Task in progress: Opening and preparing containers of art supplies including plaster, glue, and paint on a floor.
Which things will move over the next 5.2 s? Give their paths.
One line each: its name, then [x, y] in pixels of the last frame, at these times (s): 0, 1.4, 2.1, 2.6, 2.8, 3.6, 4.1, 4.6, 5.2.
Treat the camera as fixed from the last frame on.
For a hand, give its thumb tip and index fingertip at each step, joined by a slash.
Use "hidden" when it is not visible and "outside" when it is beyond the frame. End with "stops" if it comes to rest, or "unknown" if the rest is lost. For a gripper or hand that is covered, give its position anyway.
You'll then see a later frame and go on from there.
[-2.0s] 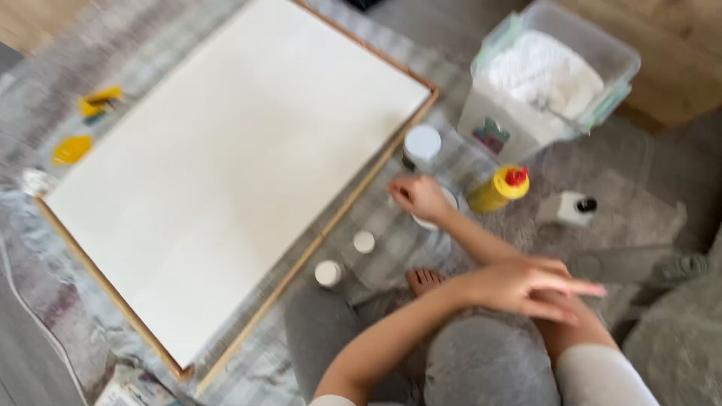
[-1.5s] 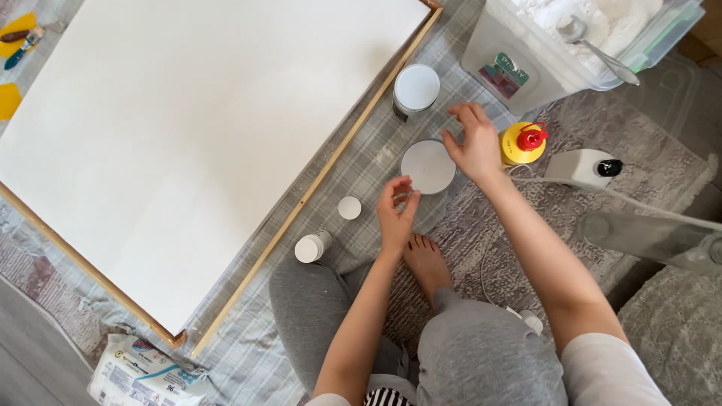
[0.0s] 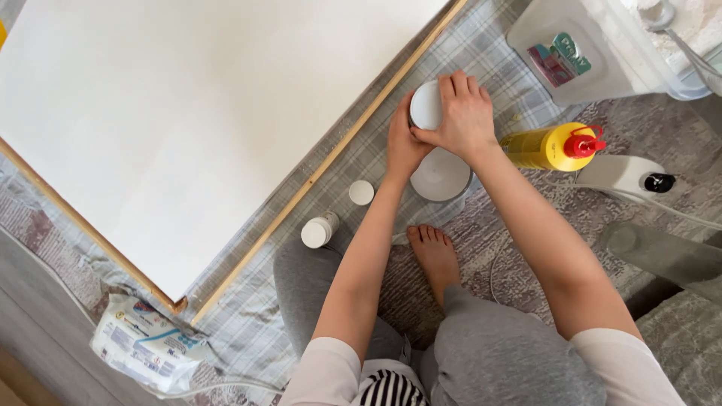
plaster-coated jar with black label: [420, 120] [415, 130] [417, 146] [404, 169] [399, 181] [406, 191] [395, 188] [395, 188] [403, 188]
white jar lid: [432, 106] [479, 96] [468, 114] stops
left hand: [447, 134]/[412, 90] [433, 156]/[395, 111] [433, 166]/[401, 141] [427, 182]/[381, 156] [421, 192]/[371, 165] [431, 202]/[383, 180] [423, 194]/[390, 183] [424, 196]/[390, 180] [426, 198]/[389, 172]
right hand: [419, 130]/[444, 78] [514, 84]/[465, 89] [496, 125]/[488, 124] [659, 231]/outside [707, 271]/[694, 240] [612, 194]/[639, 177] [510, 204]/[514, 192] [454, 226]/[442, 204] [471, 214]/[471, 196]

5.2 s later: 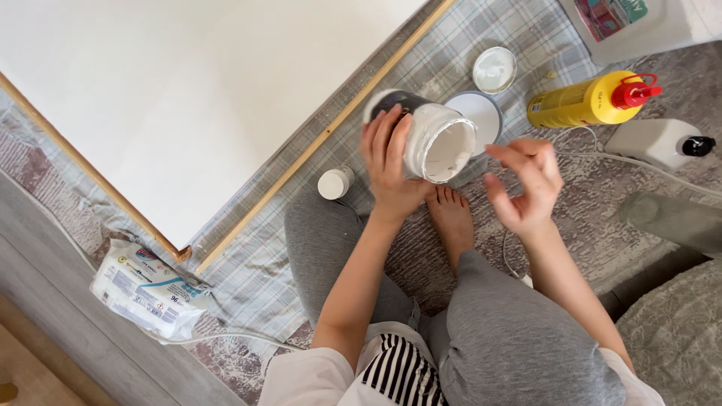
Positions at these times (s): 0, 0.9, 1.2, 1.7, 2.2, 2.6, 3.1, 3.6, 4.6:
plaster-coated jar with black label: [422, 135] [419, 147] [421, 146] [419, 145] [410, 141] [408, 144] [409, 147] stops
small lump of dried plaster: hidden hidden hidden [447, 170] [486, 150] [506, 111] [498, 79] [499, 74] [519, 56]
left hand: [442, 154]/[407, 120] [437, 168]/[406, 128] [433, 168]/[411, 129] [437, 165]/[406, 127] [427, 164]/[389, 123] [426, 163]/[383, 123] [428, 164]/[383, 124] [430, 168]/[387, 131] [434, 168]/[389, 129]
right hand: [490, 172]/[493, 151] [460, 177]/[453, 148] [456, 179]/[444, 156] [449, 182]/[443, 165] [485, 166]/[484, 146] [512, 121]/[507, 107] [502, 83]/[500, 74] [511, 60]/[505, 62] [546, 44]/[537, 41]

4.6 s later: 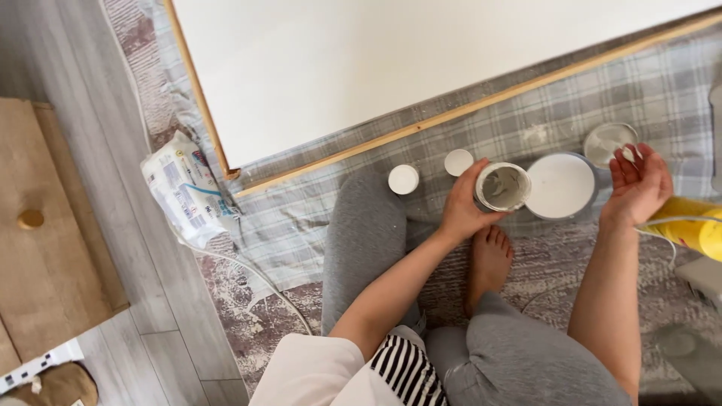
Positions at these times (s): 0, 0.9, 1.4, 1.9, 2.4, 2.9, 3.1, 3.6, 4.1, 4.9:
plaster-coated jar with black label: [500, 188] [492, 189] [512, 187] [560, 185] [510, 186] [489, 185] [491, 184] [490, 184] [488, 184] [479, 189]
small lump of dried plaster: [628, 155] [549, 188] stops
left hand: [512, 213]/[490, 160] [497, 210]/[479, 160] [521, 215]/[493, 155] [556, 218]/[525, 162] [524, 218]/[496, 157] [506, 207]/[479, 162] [506, 205]/[479, 161] [505, 205]/[478, 161] [505, 204]/[476, 158] [496, 209]/[468, 162]
right hand: [660, 155]/[650, 149] [601, 186]/[586, 179] [621, 187]/[611, 182] [619, 194]/[616, 186] [599, 202]/[609, 197] [537, 216]/[547, 191] [533, 227]/[539, 205] [549, 225]/[553, 214] [623, 200]/[609, 178] [548, 120]/[588, 106]

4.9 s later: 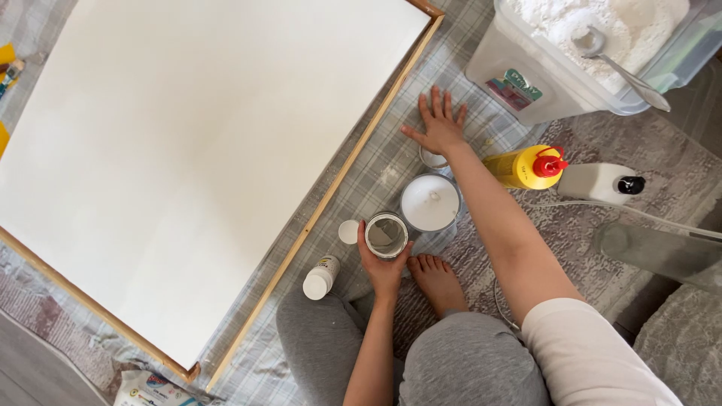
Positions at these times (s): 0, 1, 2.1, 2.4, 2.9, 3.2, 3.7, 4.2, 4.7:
plaster-coated jar with black label: [386, 236] [393, 238] [569, 76] outside outside outside outside outside outside
metal spoon: [620, 70] [673, 58] outside outside outside outside outside outside outside
left hand: [411, 243]/[361, 220] [421, 245]/[374, 221] [576, 115]/[550, 33] [635, 33]/outside [654, 25]/outside [715, 8]/outside outside outside outside
right hand: [400, 130]/[422, 93] [695, 62]/outside outside outside outside outside outside outside outside

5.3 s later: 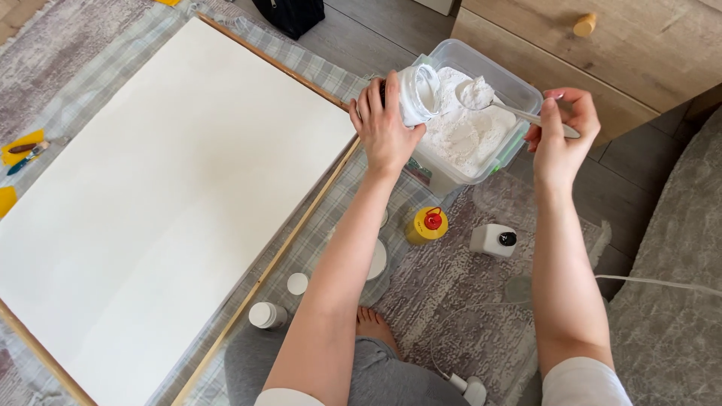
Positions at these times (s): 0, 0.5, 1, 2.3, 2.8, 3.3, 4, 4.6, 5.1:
plaster-coated jar with black label: [408, 97] [421, 96] [417, 91] [407, 95] [410, 99] [426, 88] [428, 93] [450, 99] [421, 108]
metal spoon: [514, 112] [473, 98] [456, 92] [490, 122] [515, 102] [471, 97] [549, 81] [515, 119] [472, 135]
left hand: [420, 126]/[392, 72] [432, 126]/[398, 72] [432, 117]/[388, 72] [420, 122]/[385, 74] [425, 126]/[391, 76] [441, 116]/[400, 68] [448, 115]/[401, 69] [463, 128]/[423, 70] [434, 134]/[395, 78]
right hand: [550, 99]/[549, 101] [498, 72]/[498, 72] [468, 109]/[479, 96] [516, 115]/[514, 120] [551, 91]/[550, 95] [486, 86]/[483, 81] [580, 95]/[576, 89] [521, 119]/[524, 116] [475, 130]/[475, 128]

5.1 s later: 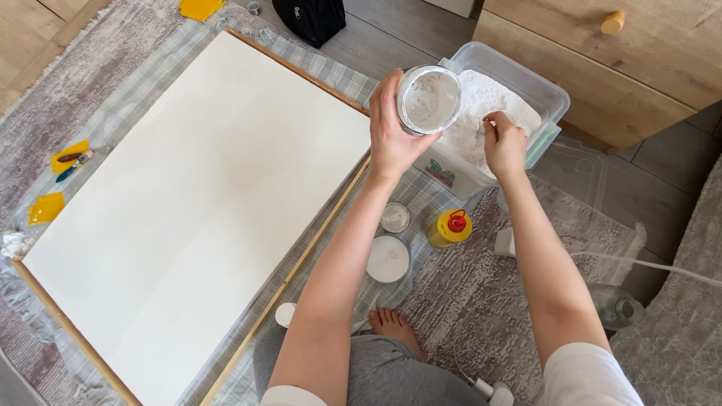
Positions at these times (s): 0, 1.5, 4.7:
plaster-coated jar with black label: [426, 101] [435, 102] [375, 283]
metal spoon: [483, 129] [524, 99] hidden
left hand: [440, 127]/[399, 72] [445, 135]/[413, 80] [344, 301]/[352, 296]
right hand: [486, 123]/[486, 122] [568, 81]/[565, 81] unknown

